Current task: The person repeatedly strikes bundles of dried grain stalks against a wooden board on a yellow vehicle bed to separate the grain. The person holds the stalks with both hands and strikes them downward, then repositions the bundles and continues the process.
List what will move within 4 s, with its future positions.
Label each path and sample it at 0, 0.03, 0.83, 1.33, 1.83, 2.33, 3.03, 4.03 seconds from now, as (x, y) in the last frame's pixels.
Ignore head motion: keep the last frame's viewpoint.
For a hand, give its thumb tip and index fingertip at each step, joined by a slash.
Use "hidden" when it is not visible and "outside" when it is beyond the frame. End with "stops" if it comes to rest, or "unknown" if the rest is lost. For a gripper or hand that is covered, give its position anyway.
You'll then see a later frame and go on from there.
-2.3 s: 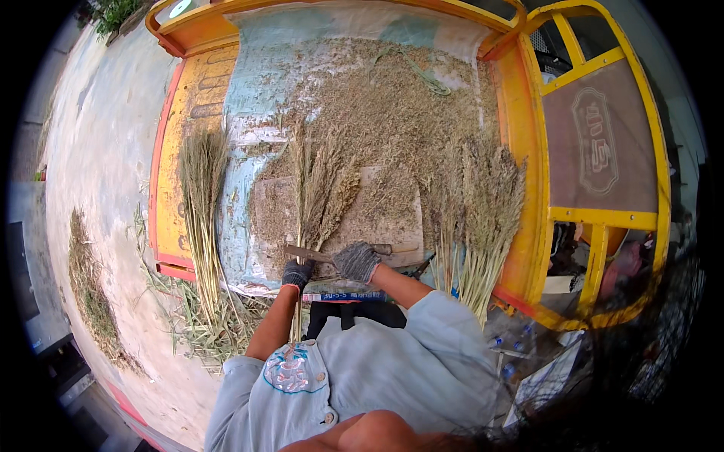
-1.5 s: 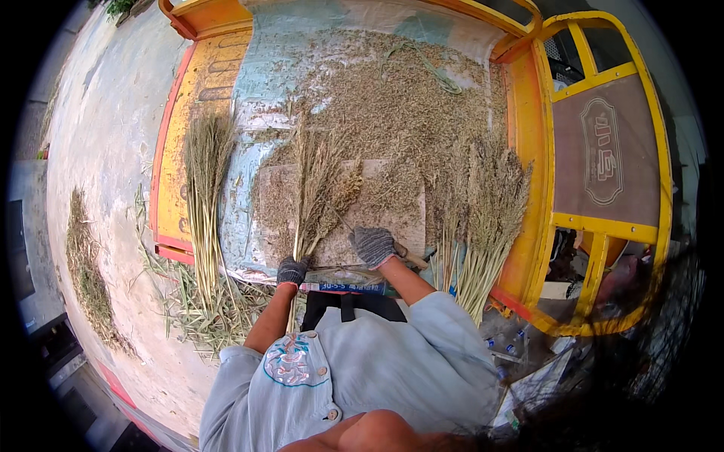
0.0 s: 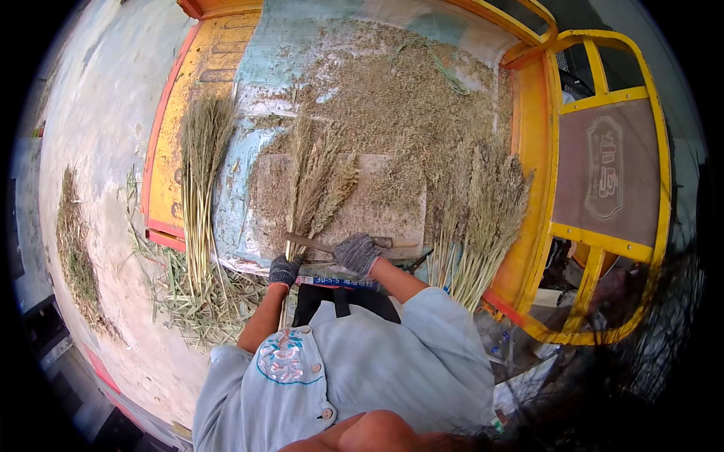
small bundle of dried grain stalks: (303, 215) (303, 216) (309, 217) (315, 211) (310, 214) (304, 224) (300, 227) (307, 229)
cleaver with wooden handle: (333, 250) (343, 232) (362, 194) (345, 198) (357, 177) (375, 198) (357, 214) (360, 196)
left hand: (301, 256)/(292, 258) (301, 258)/(291, 259) (311, 262)/(305, 270) (319, 247)/(313, 257) (317, 250)/(309, 261) (304, 263)/(299, 272) (302, 265)/(298, 272) (306, 273)/(301, 281)
right hand: (339, 251)/(346, 247) (350, 235)/(357, 232) (364, 198)/(366, 196) (349, 202)/(352, 197) (352, 178)/(359, 176) (364, 201)/(369, 198) (351, 220)/(357, 218) (357, 201)/(361, 199)

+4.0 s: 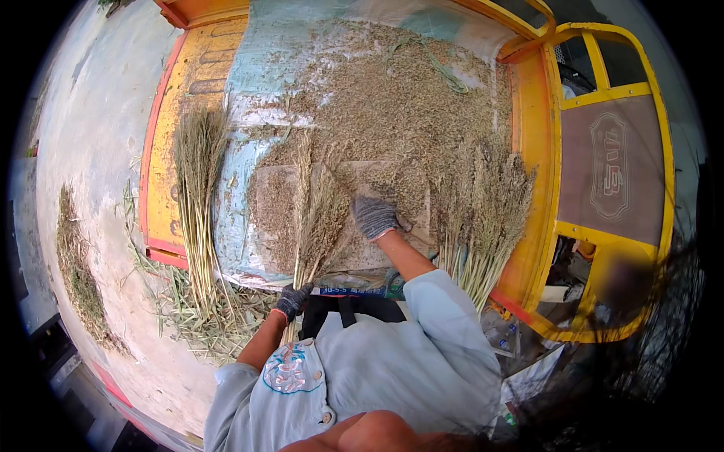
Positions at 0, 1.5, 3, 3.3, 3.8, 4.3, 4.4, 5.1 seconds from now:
small bundle of dried grain stalks: (310, 240) (312, 238) (310, 237) (327, 234) (317, 233) (304, 231) (309, 230) (300, 227)
cleaver with wooden handle: (362, 203) (383, 218) (402, 214) (372, 274) (384, 227) (374, 221) (392, 195) (358, 261)
left hand: (312, 285)/(308, 292) (315, 278)/(315, 289) (309, 279)/(312, 289) (318, 271)/(326, 278) (321, 262)/(315, 268) (313, 262)/(309, 265) stops
right hand: (360, 208)/(364, 206) (375, 231)/(381, 231) (394, 220)/(398, 219) (361, 266)/(367, 262) (372, 227)/(381, 228) (369, 226)/(375, 225) (380, 198)/(387, 199) (350, 268)/(357, 265)

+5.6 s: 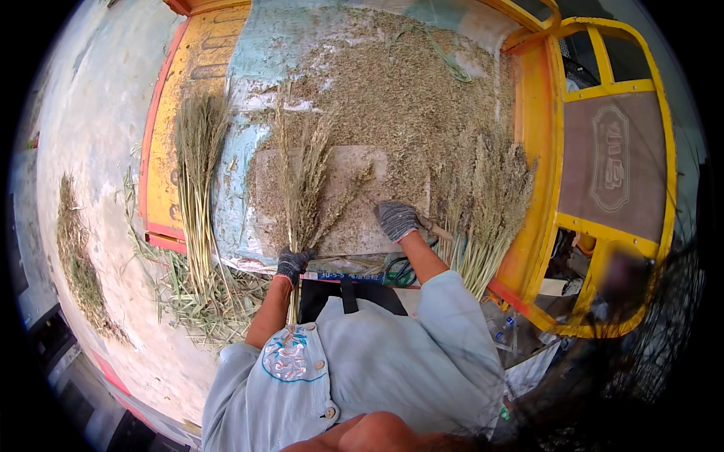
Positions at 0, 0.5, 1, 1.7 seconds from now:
small bundle of dried grain stalks: (301, 215) (300, 211) (303, 210) (301, 235)
cleaver with wooden handle: (390, 211) (375, 219) (371, 222) (388, 161)
left hand: (307, 247)/(305, 250) (309, 247)/(302, 244) (311, 247)/(306, 250) (310, 275)/(303, 276)
right hand: (376, 212)/(384, 211) (368, 223)/(375, 221) (355, 216)/(364, 218) (372, 153)/(376, 156)

